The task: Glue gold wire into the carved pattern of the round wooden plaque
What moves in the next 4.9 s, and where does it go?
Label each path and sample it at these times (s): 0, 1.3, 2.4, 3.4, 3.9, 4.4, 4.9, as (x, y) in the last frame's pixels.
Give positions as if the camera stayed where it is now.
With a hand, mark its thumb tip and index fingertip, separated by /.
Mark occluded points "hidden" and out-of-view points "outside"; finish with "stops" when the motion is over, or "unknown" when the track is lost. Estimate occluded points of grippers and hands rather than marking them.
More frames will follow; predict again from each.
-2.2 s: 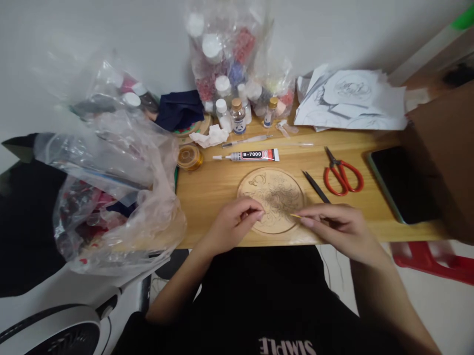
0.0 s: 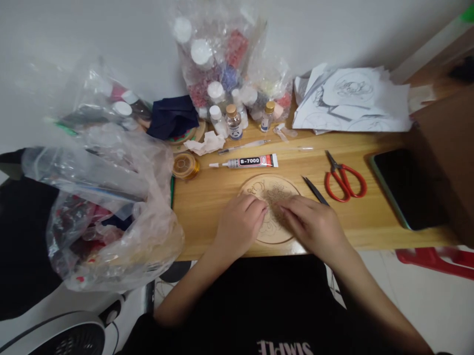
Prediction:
round carved wooden plaque: (270, 208) (270, 208) (261, 236) (271, 236) stops
left hand: (265, 209)/(266, 212) (274, 217)/(272, 223) (242, 212)/(252, 198) (259, 224)/(263, 206) (262, 225)/(268, 208) stops
right hand: (284, 209)/(275, 208) (285, 216)/(281, 217) (289, 210)/(286, 208) (284, 207)/(282, 209) (282, 206)/(280, 206) (281, 204)/(278, 205) (288, 208)/(285, 207)

